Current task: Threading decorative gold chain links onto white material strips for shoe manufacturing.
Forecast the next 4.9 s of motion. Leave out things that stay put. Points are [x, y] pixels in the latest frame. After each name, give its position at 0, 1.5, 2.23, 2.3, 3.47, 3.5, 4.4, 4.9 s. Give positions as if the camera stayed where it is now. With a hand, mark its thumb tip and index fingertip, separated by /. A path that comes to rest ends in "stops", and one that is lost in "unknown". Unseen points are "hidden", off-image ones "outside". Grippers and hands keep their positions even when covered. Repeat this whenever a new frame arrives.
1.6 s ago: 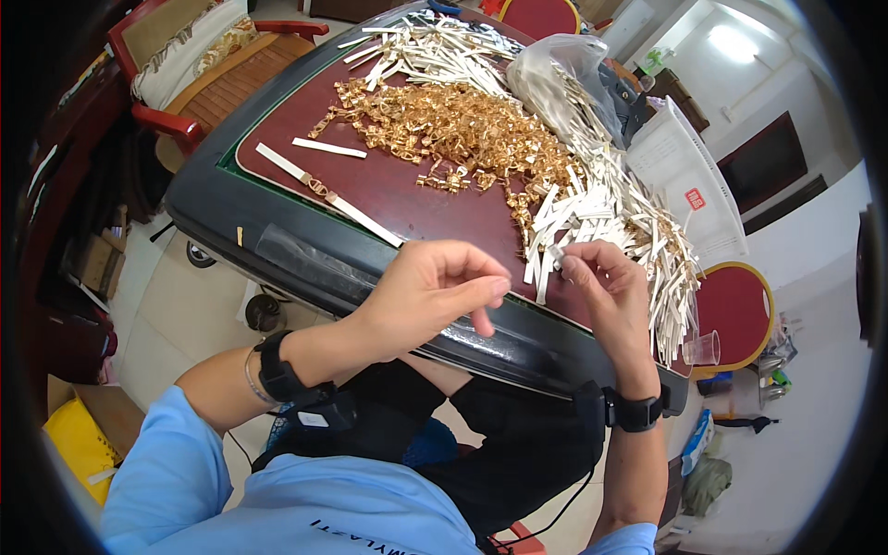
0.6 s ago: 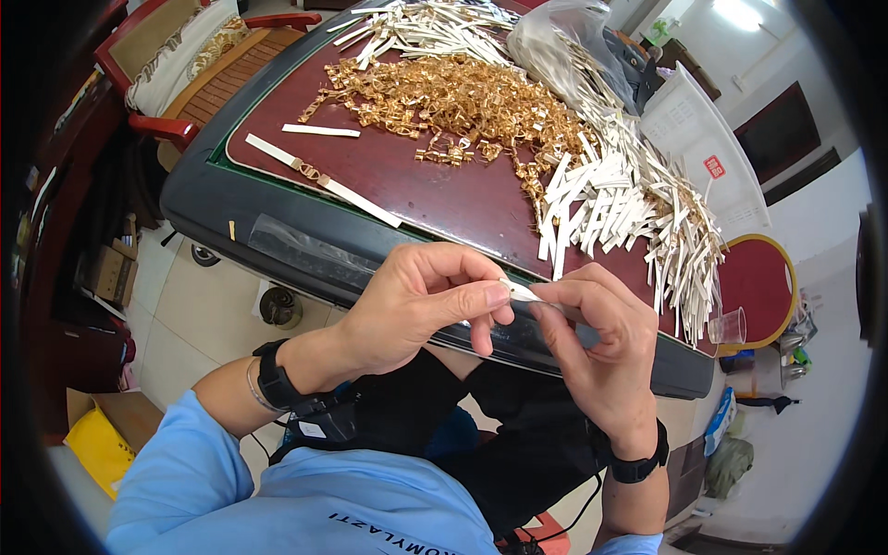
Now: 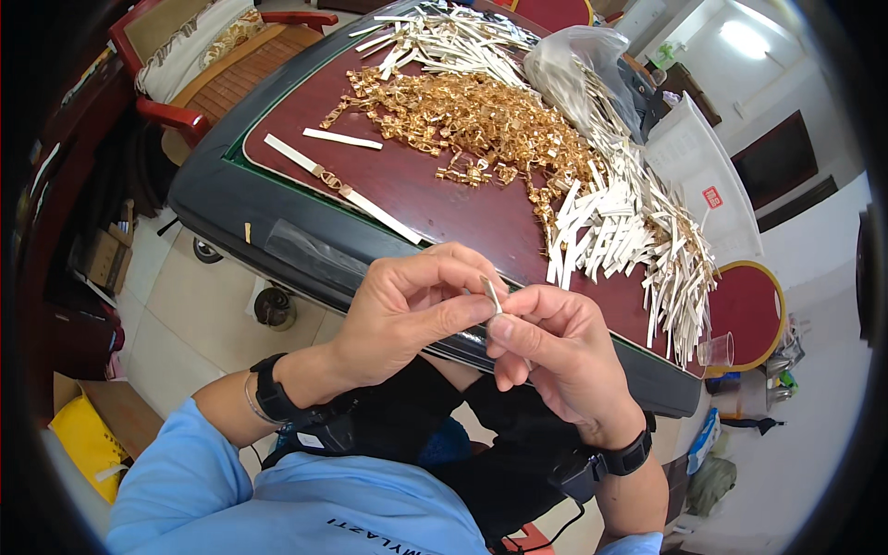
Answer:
white strip with punched holes: [495, 302] [463, 407] [460, 436] [459, 436] [462, 446] [463, 447] [471, 445] [480, 443]
gold chain link ornament: hidden [504, 394] [500, 432] [500, 433] [501, 455] [501, 455] [524, 442] [538, 437]
left hand: [480, 309]/[493, 304] [473, 380]/[483, 382] [478, 430]/[477, 424] [478, 433]/[476, 427] [475, 457]/[485, 444] [476, 459]/[487, 445] [490, 461]/[498, 441] [503, 452]/[516, 433]
right hand: [504, 323]/[485, 315] [509, 396]/[516, 388] [499, 429]/[510, 420] [498, 434]/[508, 423] [506, 464]/[514, 453] [505, 464]/[513, 454] [518, 465]/[527, 425] [524, 454]/[552, 419]

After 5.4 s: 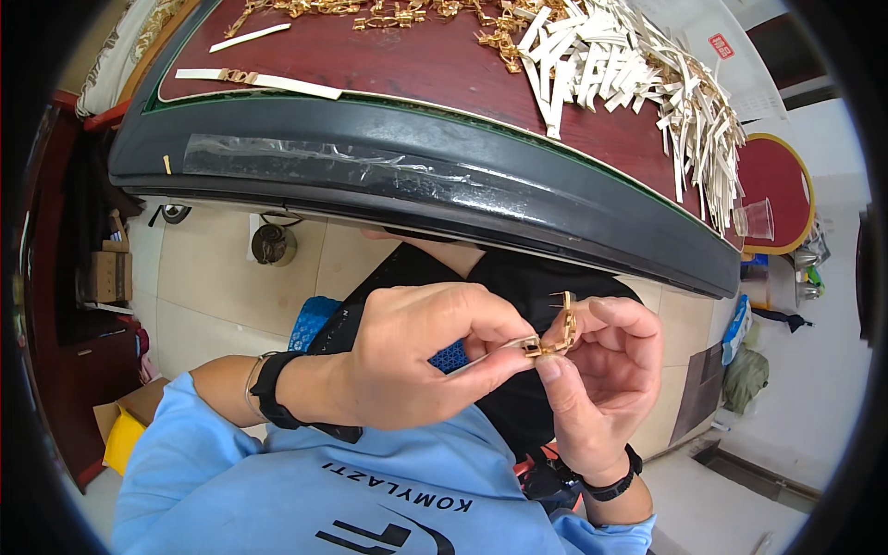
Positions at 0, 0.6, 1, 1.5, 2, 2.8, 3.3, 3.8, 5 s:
white strip with punched holes: [488, 354] [514, 332] [562, 363] [501, 372] [507, 389] [493, 408] hidden hidden [542, 352]
gold chain link ornament: [565, 337] [563, 320] [596, 328] [569, 299] [541, 334] [532, 356] [535, 354] [561, 354] [570, 346]
left hand: [517, 355]/[520, 331] [516, 344]/[518, 321] [557, 359]/[558, 335] [526, 338]/[531, 310] [520, 359]/[533, 343] [512, 378]/[522, 363] [511, 378]/[519, 365] [533, 377]/[540, 361] [542, 365]/[553, 349]
right hand: [537, 365]/[590, 297] [544, 349]/[591, 262] [588, 369]/[631, 276] [588, 340]/[562, 319] [626, 394]/[616, 379] unknown

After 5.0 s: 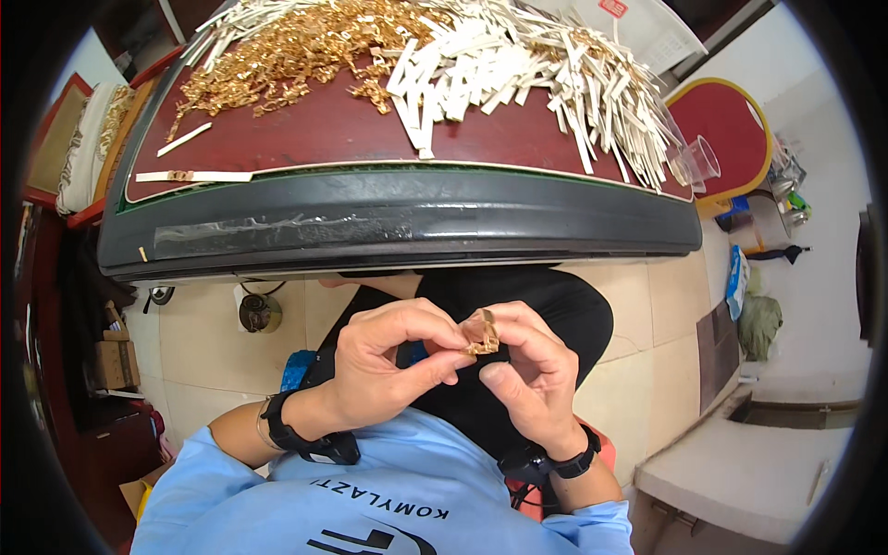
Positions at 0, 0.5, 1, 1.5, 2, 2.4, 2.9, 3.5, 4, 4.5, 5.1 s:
white strip with punched holes: [455, 347] [469, 363] [486, 371] [491, 357] [482, 382] [462, 377] [450, 394] [456, 408] [455, 393] hidden hidden
gold chain link ornament: [484, 337] [498, 322] [464, 304] [476, 300] [471, 321] [457, 307] [440, 316] [444, 337] [456, 349] [439, 347] [434, 353]
white strip with punched holes: hidden hidden hidden hidden [383, 248] [410, 332] [418, 359] [406, 330] [390, 326] [381, 319] [376, 320]
left hand: [462, 360]/[462, 342] [470, 339]/[465, 324] [409, 148]/[417, 135] [396, 152]/[395, 141] [389, 214]/[390, 173] [420, 312]/[415, 279] [411, 333]/[410, 308] [396, 327]/[392, 297] [397, 327]/[392, 320] [398, 338]/[396, 323] [396, 330]/[394, 322]
right hand: [469, 374]/[470, 338] [503, 310]/[489, 295] [463, 317]/[447, 297] [477, 308]/[461, 295] [464, 332]/[456, 316] [454, 319]/[449, 306] [438, 328]/[430, 318] [437, 353]/[434, 337] [445, 358]/[446, 337] [435, 357]/[436, 341] [436, 366]/[440, 348]

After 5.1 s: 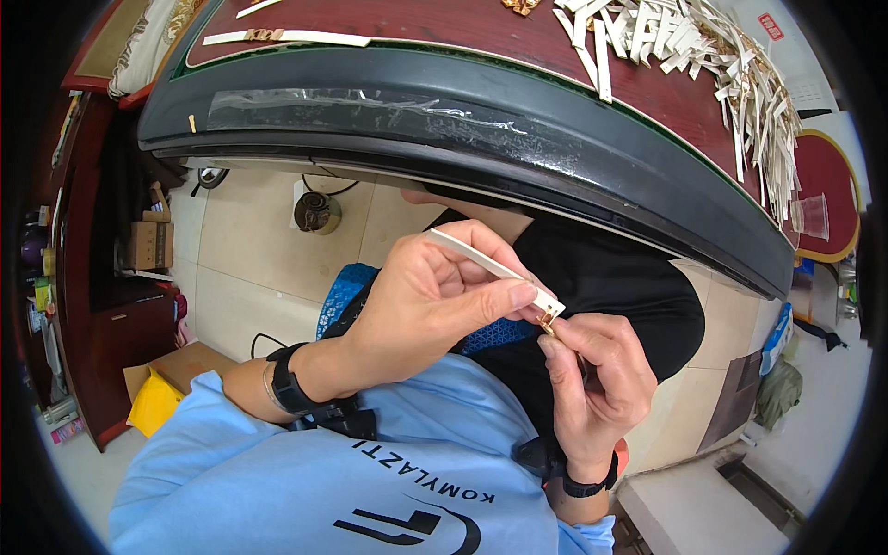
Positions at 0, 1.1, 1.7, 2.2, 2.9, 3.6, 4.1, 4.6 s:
white strip with punched holes: hidden [531, 287] hidden hidden [527, 279] [523, 280] [522, 282] [513, 271]
gold chain link ornament: [548, 325] [538, 328] [546, 318] [552, 314] [541, 311] [545, 317] [547, 316] [539, 302]
white strip with punched holes: [497, 268] [480, 279] [474, 293] [478, 293] [490, 257] [497, 262] [487, 301] [484, 251]
left hand: [520, 288]/[518, 276] [527, 322]/[528, 309] [520, 320]/[527, 294] [525, 330]/[537, 305] [522, 302]/[546, 297] [525, 324]/[543, 316] [520, 329]/[532, 317] [519, 307]/[533, 301]
right hand: [542, 340]/[560, 322] [535, 338]/[547, 330] [539, 326]/[553, 299] [539, 329]/[558, 321] [542, 322]/[555, 307] [542, 326]/[554, 313] [534, 325]/[559, 316] [544, 311]/[550, 295]

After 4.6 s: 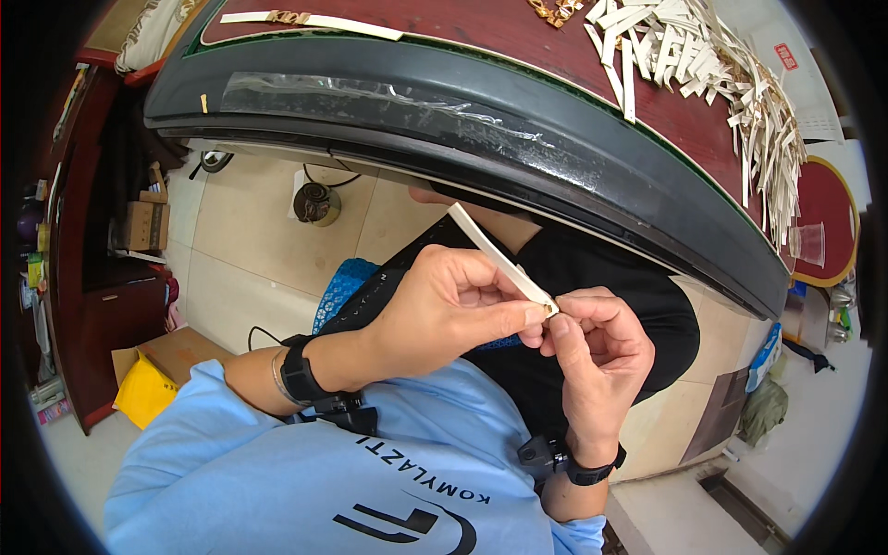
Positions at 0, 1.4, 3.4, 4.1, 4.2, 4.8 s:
white strip with punched holes: [527, 277] [533, 293] [569, 332] [821, 137] [821, 141] hidden
gold chain link ornament: [551, 309] [519, 298] [526, 295] [818, 94] [820, 98] hidden
white strip with punched holes: [499, 257] [473, 235] [469, 220] [797, 86] [799, 89] hidden
white strip with punched holes: [629, 79] [629, 79] [629, 79] [629, 79] [629, 79] [616, 64]
left hand: [531, 314]/[544, 308] [534, 309]/[534, 310] [534, 316]/[542, 315] [531, 258]/[553, 248] [527, 255]/[549, 246] [512, 215]/[532, 211]
right hand: [554, 318]/[562, 303] [549, 327]/[541, 308] [550, 330]/[555, 311] [821, 127]/[814, 114] [828, 128]/[821, 114] [635, 121]/[640, 115]

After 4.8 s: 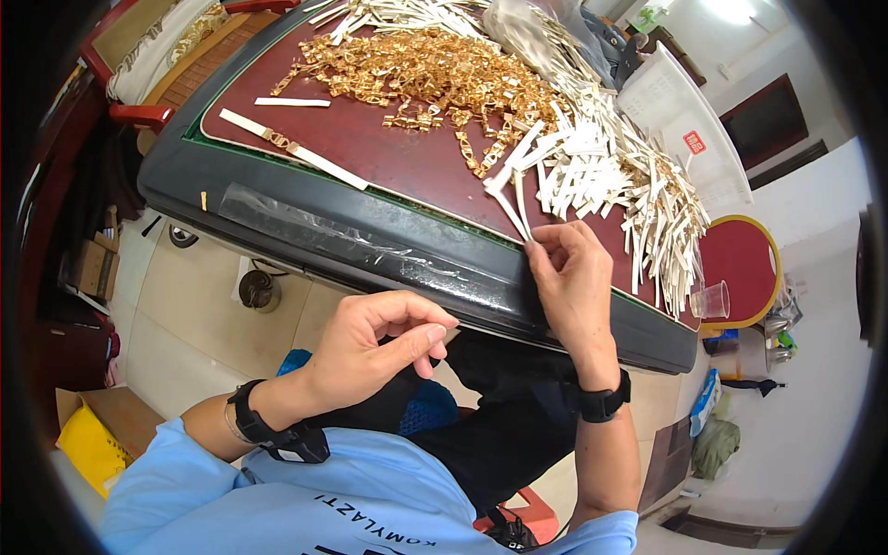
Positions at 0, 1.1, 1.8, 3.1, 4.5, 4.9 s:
white strip with punched holes: [506, 210] [477, 288] [446, 316] [448, 405] [508, 392] [487, 378]
white strip with punched holes: [522, 205] [485, 290] [512, 257] [520, 221] stops
left hand: [437, 330]/[452, 326] [472, 289]/[465, 265] [460, 319]/[440, 260] [432, 377]/[439, 375] [421, 177]/[426, 156] [396, 155]/[401, 138]
right hand: [535, 246]/[539, 240] [515, 324]/[516, 317] [549, 297]/[552, 284] [457, 390]/[450, 389] [525, 370]/[503, 391] [504, 366]/[483, 362]

